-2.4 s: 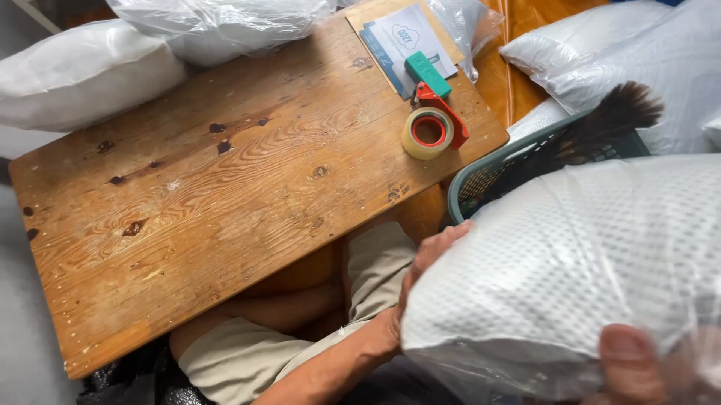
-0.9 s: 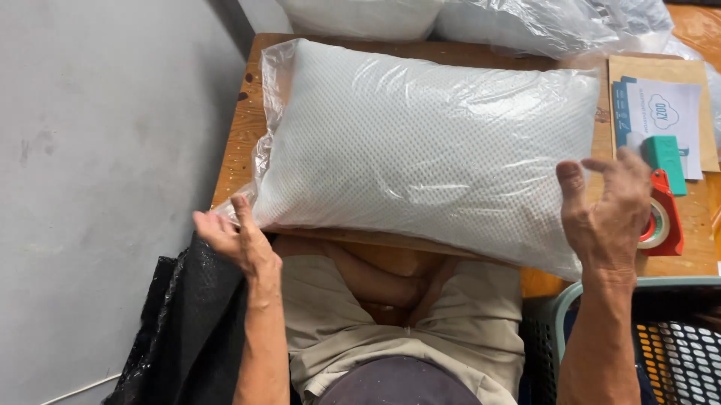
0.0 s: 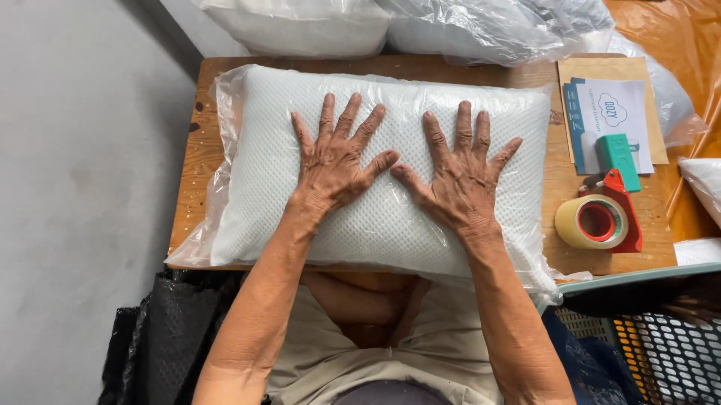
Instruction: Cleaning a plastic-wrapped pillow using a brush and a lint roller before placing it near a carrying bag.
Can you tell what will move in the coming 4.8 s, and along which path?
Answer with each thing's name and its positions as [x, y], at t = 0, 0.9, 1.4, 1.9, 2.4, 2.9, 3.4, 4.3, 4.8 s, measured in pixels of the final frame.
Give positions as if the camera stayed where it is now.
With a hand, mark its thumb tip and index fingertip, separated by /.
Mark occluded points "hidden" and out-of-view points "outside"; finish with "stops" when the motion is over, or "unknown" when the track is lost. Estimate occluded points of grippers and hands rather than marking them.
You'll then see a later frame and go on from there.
white pillow in clear plastic bag: [385, 171] [389, 174] [391, 173] [393, 179] [391, 182] [390, 179] [395, 181] [394, 190] [387, 188]
green block brush: [618, 162] [618, 162] [618, 162] [618, 162] [618, 162] [618, 162] [618, 162] [482, 37] [524, 88]
red tape dispenser with tape roll: [600, 217] [600, 217] [600, 217] [600, 217] [600, 217] [610, 216] [614, 222] [627, 227] [627, 227]
left hand: [396, 155]/[382, 105] [398, 154]/[374, 113] [388, 150]/[342, 97] [317, 111]/[275, 83] [290, 159]/[249, 148] [285, 161]/[248, 143] [287, 173]/[249, 155] [424, 197]/[403, 130] [413, 190]/[388, 129]
right hand: [396, 168]/[427, 111] [418, 146]/[460, 86] [430, 146]/[470, 104] [483, 160]/[546, 115] [574, 192]/[582, 181] [574, 230]/[611, 209] [602, 193]/[617, 190] [465, 50]/[491, 26] [527, 97]/[531, 102]

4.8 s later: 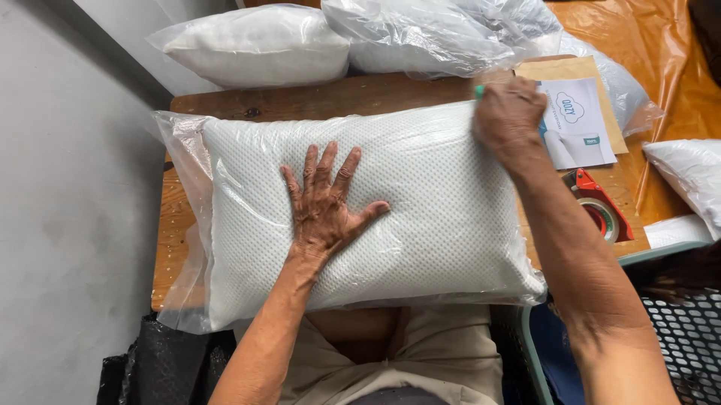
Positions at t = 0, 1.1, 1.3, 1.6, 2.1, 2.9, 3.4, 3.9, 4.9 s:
white pillow in clear plastic bag: [363, 208] [368, 208] [366, 209] [367, 206] [366, 202] [359, 199] [356, 200] [367, 192] [365, 197]
green block brush: [484, 97] [521, 134] [432, 140] [445, 162] [468, 159] [529, 194] [510, 223] [379, 263] [567, 229]
left hand: [388, 208]/[357, 151] [383, 198]/[345, 138] [352, 166]/[349, 132] [367, 185]/[343, 136] [361, 170]/[345, 133] [375, 183]/[345, 132] [375, 181]/[345, 131] [377, 174]/[346, 129] [384, 183]/[334, 111]
right hand: [489, 105]/[494, 109] [523, 133]/[528, 127] [426, 159]/[435, 117] [444, 178]/[437, 143] [459, 180]/[475, 140] [516, 207]/[544, 170] [496, 234]/[510, 203] [373, 277]/[365, 259] [549, 232]/[603, 210]

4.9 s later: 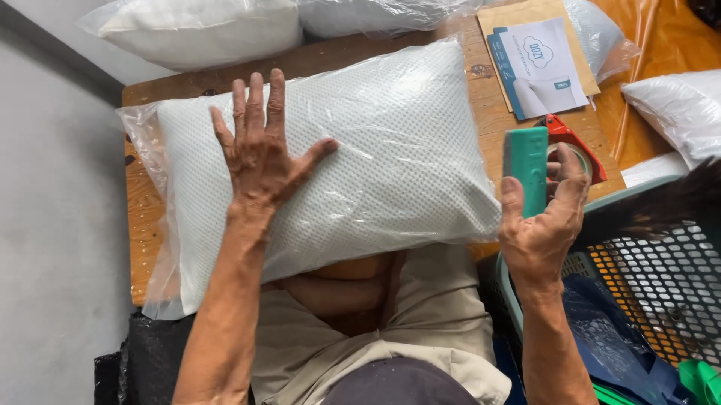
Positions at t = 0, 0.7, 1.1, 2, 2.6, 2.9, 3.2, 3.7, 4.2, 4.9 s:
green block brush: [525, 171] [290, 82] [374, 92] [245, 137] [182, 194] [149, 217] [400, 193] [177, 234] [381, 235] [167, 285]
left hand: [338, 146]/[275, 74] [304, 105]/[259, 69] [389, 112]/[352, 88] [261, 161]/[211, 123] [194, 202]/[158, 185] [175, 221]/[132, 207] [401, 220]/[406, 183] [190, 240]/[155, 227] [388, 242]/[379, 233] [191, 288]/[145, 288]
right hand: [511, 177]/[562, 147] [396, 104]/[378, 64] [396, 123]/[394, 97] [392, 116]/[378, 95] [403, 121]/[383, 98] [394, 125]/[376, 106] [397, 116]/[376, 106] stops

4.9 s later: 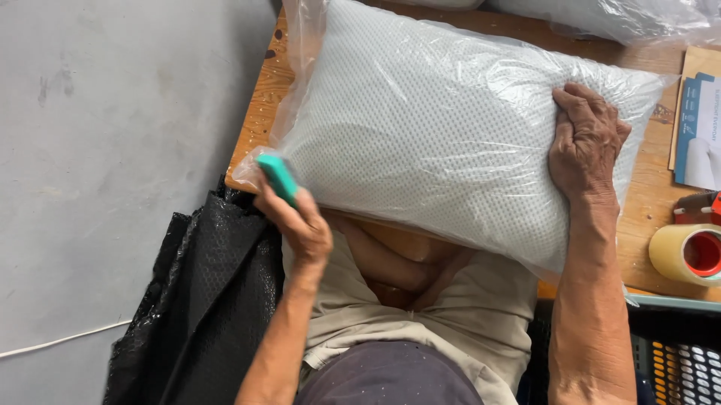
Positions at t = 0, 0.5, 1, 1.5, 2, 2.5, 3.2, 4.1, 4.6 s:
green block brush: [278, 180] [312, 195] [297, 116] [323, 76] [601, 43] [590, 69] [576, 104] [281, 73] [366, 60]
left hand: [296, 192]/[260, 174] [327, 202]/[293, 189] [303, 134]/[283, 99] [326, 94]/[310, 56] [589, 83]/[613, 25] [347, 27]/[333, 8] [568, 131]/[587, 90] [285, 79]/[272, 65] [373, 82]/[358, 38]
right hand: [564, 116]/[551, 94] [567, 117]/[555, 95] [567, 116]/[554, 93] [564, 116]/[553, 92] [571, 122]/[565, 120] [561, 126]/[563, 115] [553, 126]/[584, 96] [558, 126]/[556, 117] [560, 126]/[558, 117]

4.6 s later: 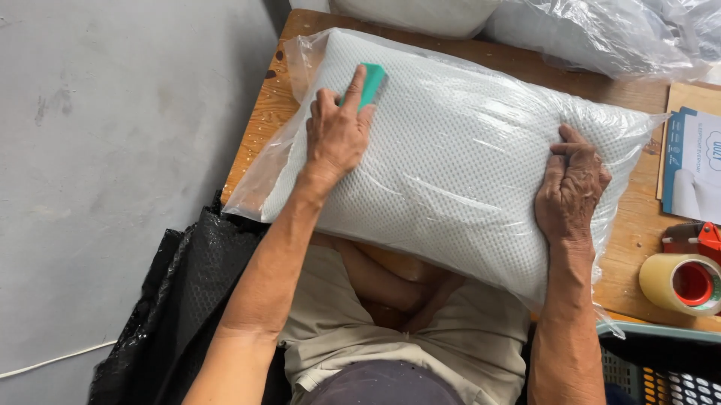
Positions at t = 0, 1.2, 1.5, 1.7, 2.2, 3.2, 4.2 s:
green block brush: [367, 88] [277, 62] [309, 103] [277, 105] [277, 149] [390, 273] [641, 336]
left hand: [374, 109]/[361, 67] [285, 72]/[267, 53] [314, 110]/[315, 87] [282, 125]/[273, 93] [283, 164]/[271, 134] [389, 299]/[368, 252] [312, 223]/[295, 179]
right hand: [556, 159]/[554, 151] [556, 163]/[555, 154] [555, 160]/[554, 151] [555, 162]/[553, 153] [555, 160]/[552, 155] [389, 322]/[394, 256] [659, 366]/[630, 310]

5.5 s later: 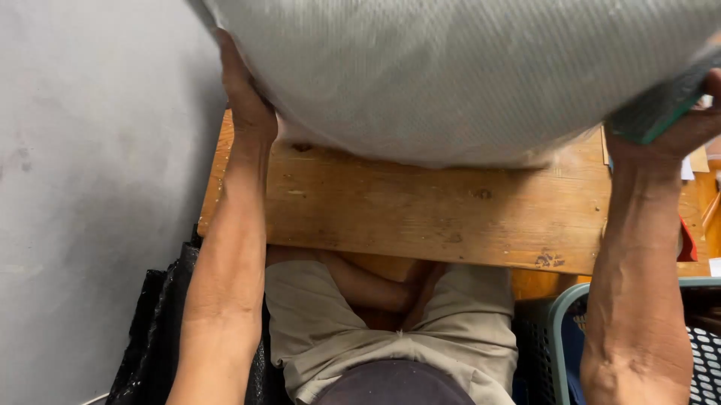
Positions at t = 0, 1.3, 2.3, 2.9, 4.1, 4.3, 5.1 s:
white pillow in clear plastic bag: [451, 62] [433, 122] [423, 125] [433, 131] [435, 126] [441, 130] [429, 126]
green block brush: [665, 104] [606, 195] [373, 198] [590, 185] [565, 186] [622, 168] [569, 123]
left hand: [217, 32]/[248, 4] [285, 168]/[281, 153] [264, 174]/[252, 161] [401, 171]/[385, 119] [393, 168]/[374, 119] [403, 82]/[387, 27] [434, 124]/[400, 68]
right hand: [703, 75]/[687, 44] [583, 183]/[637, 192] [357, 207]/[362, 189] [575, 174]/[625, 165] [563, 191]/[565, 177] [608, 173]/[654, 153] [556, 134]/[584, 102]

